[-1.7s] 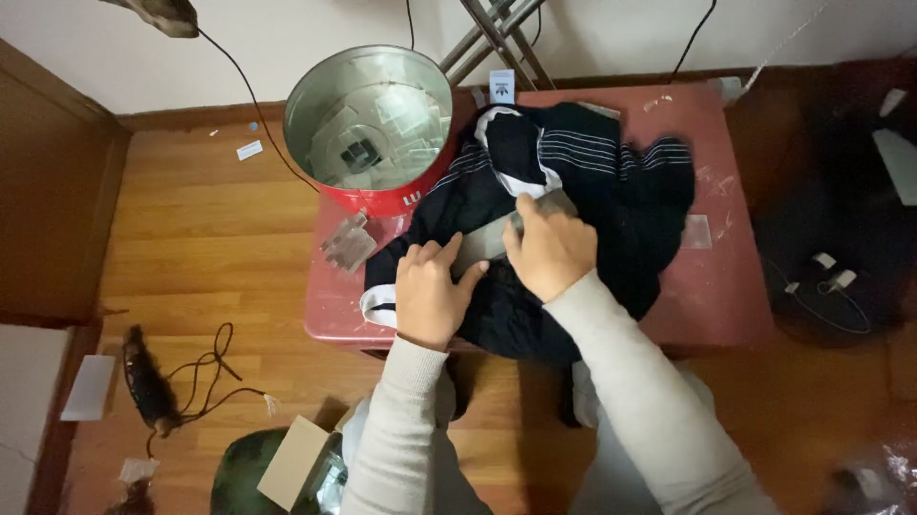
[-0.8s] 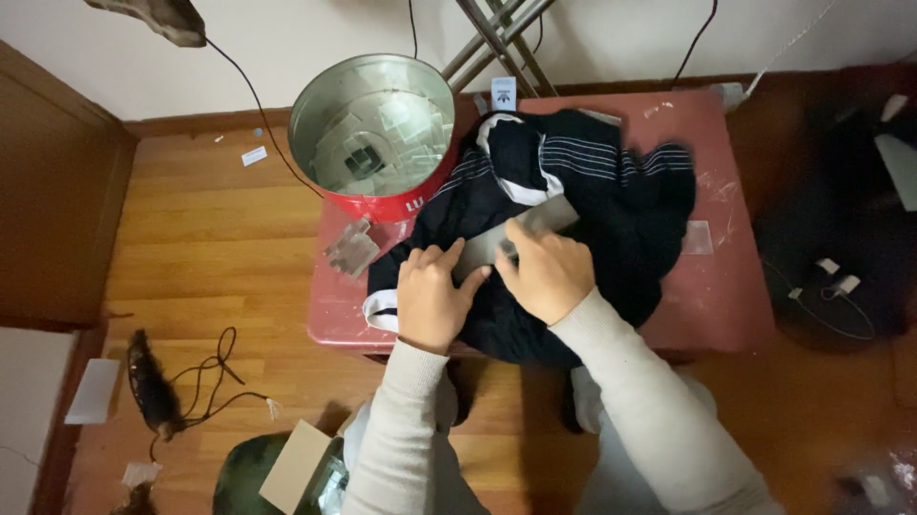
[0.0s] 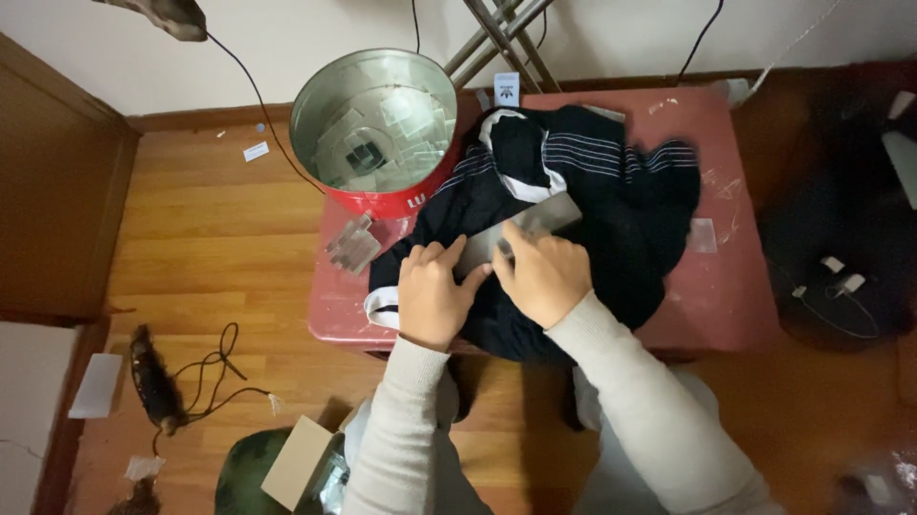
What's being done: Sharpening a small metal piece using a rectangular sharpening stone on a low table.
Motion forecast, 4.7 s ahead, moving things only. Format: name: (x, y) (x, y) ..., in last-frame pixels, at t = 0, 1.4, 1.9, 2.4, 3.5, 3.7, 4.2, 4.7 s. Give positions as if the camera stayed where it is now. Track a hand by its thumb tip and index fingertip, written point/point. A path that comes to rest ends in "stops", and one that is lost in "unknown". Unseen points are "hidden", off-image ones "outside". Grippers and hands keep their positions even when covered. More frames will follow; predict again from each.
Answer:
small clear square plate: (506, 248) (516, 235) (510, 244) (506, 249) (509, 245) (514, 235) (516, 229) (517, 223)
right hand: (499, 251)/(514, 244) (510, 242)/(524, 227) (504, 249)/(516, 233) (501, 253)/(512, 238) (502, 250)/(518, 239) (511, 239)/(523, 228) (511, 229)/(525, 220) (511, 224)/(526, 215)

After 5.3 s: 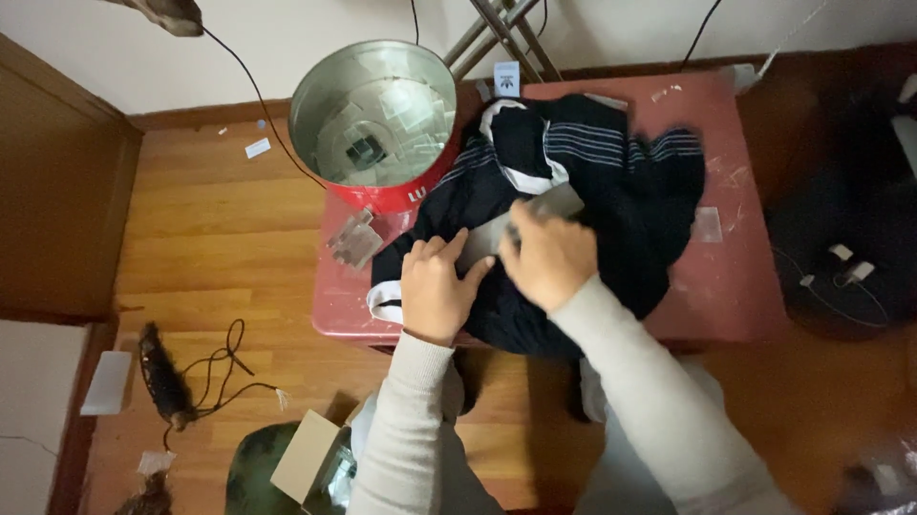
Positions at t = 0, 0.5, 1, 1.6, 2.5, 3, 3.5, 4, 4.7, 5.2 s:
small clear square plate: (513, 232) (518, 224) (521, 219) (540, 213) (522, 228) (535, 212) (537, 213) (519, 235) (522, 208) (492, 227)
left hand: (490, 260)/(464, 232) (490, 261)/(464, 234) (491, 262)/(464, 234) (496, 261)/(467, 231) (497, 261)/(469, 232) (496, 261)/(468, 232) (496, 262)/(468, 233) (494, 265)/(467, 236) (467, 239)/(468, 227) (481, 245)/(471, 227)
right hand: (507, 239)/(520, 225) (512, 229)/(525, 218) (515, 221)/(528, 204) (531, 213)/(547, 203) (517, 232)/(532, 217) (524, 213)/(541, 197) (526, 212)/(546, 196) (511, 240)/(526, 220) (532, 193)/(503, 210) (498, 212)/(488, 247)

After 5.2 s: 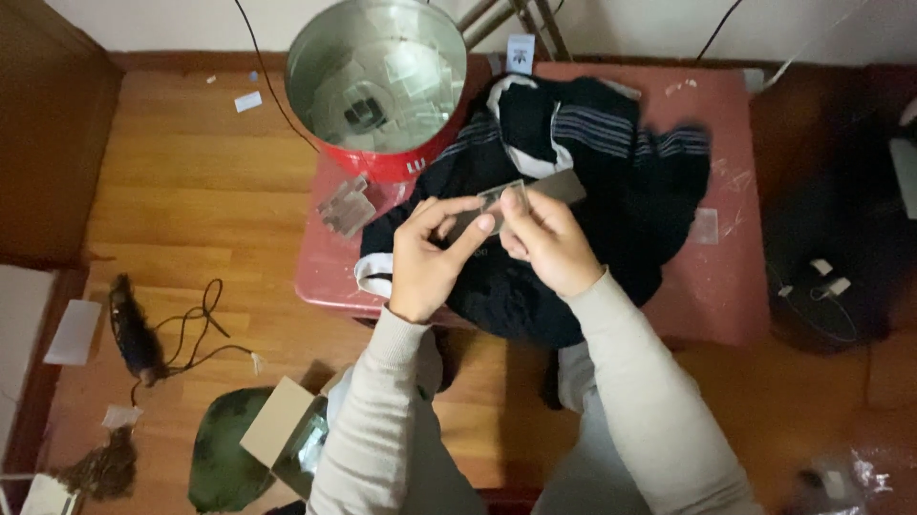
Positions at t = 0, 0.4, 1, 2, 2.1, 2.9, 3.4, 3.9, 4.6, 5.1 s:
small clear square plate: (503, 205) (495, 215) (507, 207) (487, 223) (487, 224) (511, 213) (499, 237) (471, 211) (481, 215) (473, 202)
left hand: (490, 223)/(481, 202) (475, 208)/(470, 197) (501, 229)/(488, 203) (464, 206)/(475, 230) (470, 213)/(475, 232) (480, 219)/(480, 206) (488, 230)/(482, 217) (468, 211)/(463, 209) (475, 217)/(473, 217) (467, 206)/(467, 206)
right hand: (511, 189)/(496, 226) (494, 200)/(489, 237) (509, 190)/(489, 212) (505, 203)/(473, 187) (506, 203)/(472, 185) (529, 187)/(483, 172) (514, 207)/(477, 230) (501, 209)/(486, 203) (498, 202)/(491, 217) (492, 203)/(490, 201)

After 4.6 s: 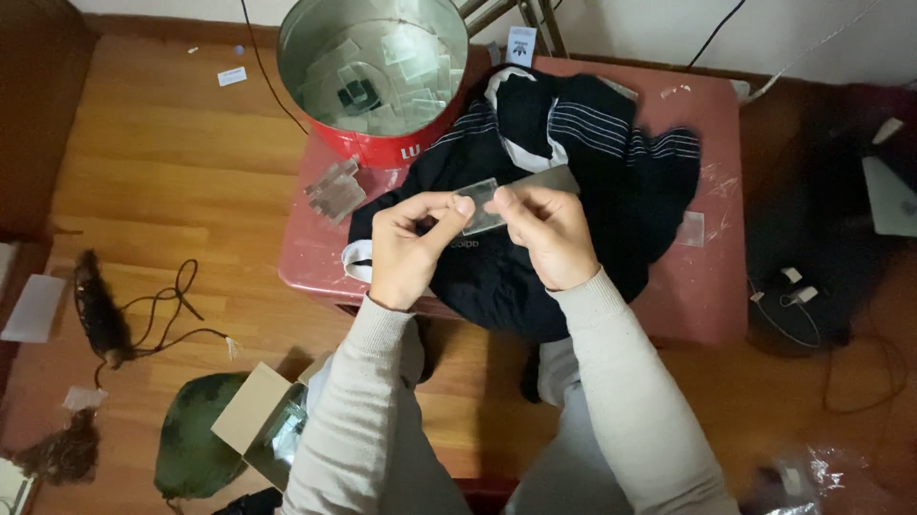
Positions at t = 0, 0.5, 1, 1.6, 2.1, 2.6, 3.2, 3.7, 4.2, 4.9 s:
small clear square plate: (479, 206) (470, 193) (475, 193) (475, 188) (475, 187) (482, 188) (479, 175) (488, 199) (445, 190) (462, 191)
left hand: (472, 208)/(470, 208) (464, 197)/(464, 197) (445, 185)/(458, 199) (455, 199)/(459, 189) (458, 199)/(459, 187) (444, 194)/(465, 197) (465, 200)/(478, 201) (470, 201)/(471, 182) (429, 186)/(438, 182) (445, 193)/(443, 180)
right hand: (496, 194)/(488, 208) (491, 195)/(487, 193) (465, 223)/(483, 188) (501, 191)/(491, 199) (470, 221)/(479, 212) (504, 195)/(498, 204) (491, 202)/(495, 188) (505, 191)/(502, 191) (483, 206)/(480, 187) (473, 219)/(475, 176)

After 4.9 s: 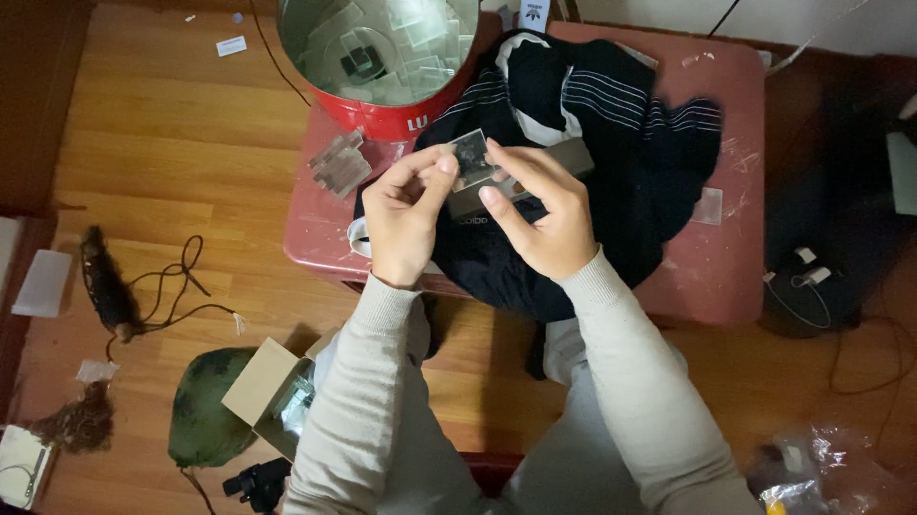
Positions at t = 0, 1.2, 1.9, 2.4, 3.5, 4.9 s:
small clear square plate: (471, 159) (493, 174) (489, 150) (515, 172) (530, 194) (540, 209)
left hand: (454, 161)/(451, 148) (484, 172)/(477, 149) (478, 157)/(470, 133) (503, 180)/(496, 163) (491, 187)/(503, 173) (516, 211)/(523, 205)
right hand: (483, 189)/(486, 142) (512, 160)/(513, 147) (508, 164)/(499, 157) (531, 157)/(523, 150) (546, 194)/(529, 203) (562, 199)/(549, 181)

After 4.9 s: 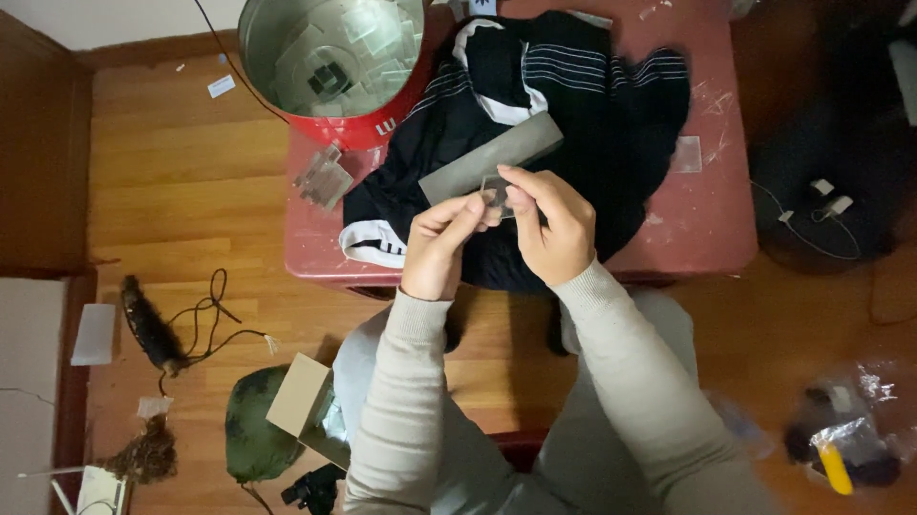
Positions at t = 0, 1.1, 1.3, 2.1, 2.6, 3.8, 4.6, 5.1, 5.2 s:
small clear square plate: (500, 196) (516, 171) (534, 151) (511, 173) (523, 154) (508, 170) (515, 165) (522, 155) (508, 174)
left hand: (481, 201)/(489, 194) (474, 195)/(454, 167) (481, 205)/(454, 171) (484, 201)/(451, 165) stops
right hand: (513, 183)/(498, 168) (494, 178)/(529, 157) (516, 156)/(549, 143) (493, 181)/(523, 166) (500, 154)/(534, 151) (493, 173)/(514, 163) (496, 164)/(519, 159) (507, 154)/(529, 147) (493, 178)/(516, 168)

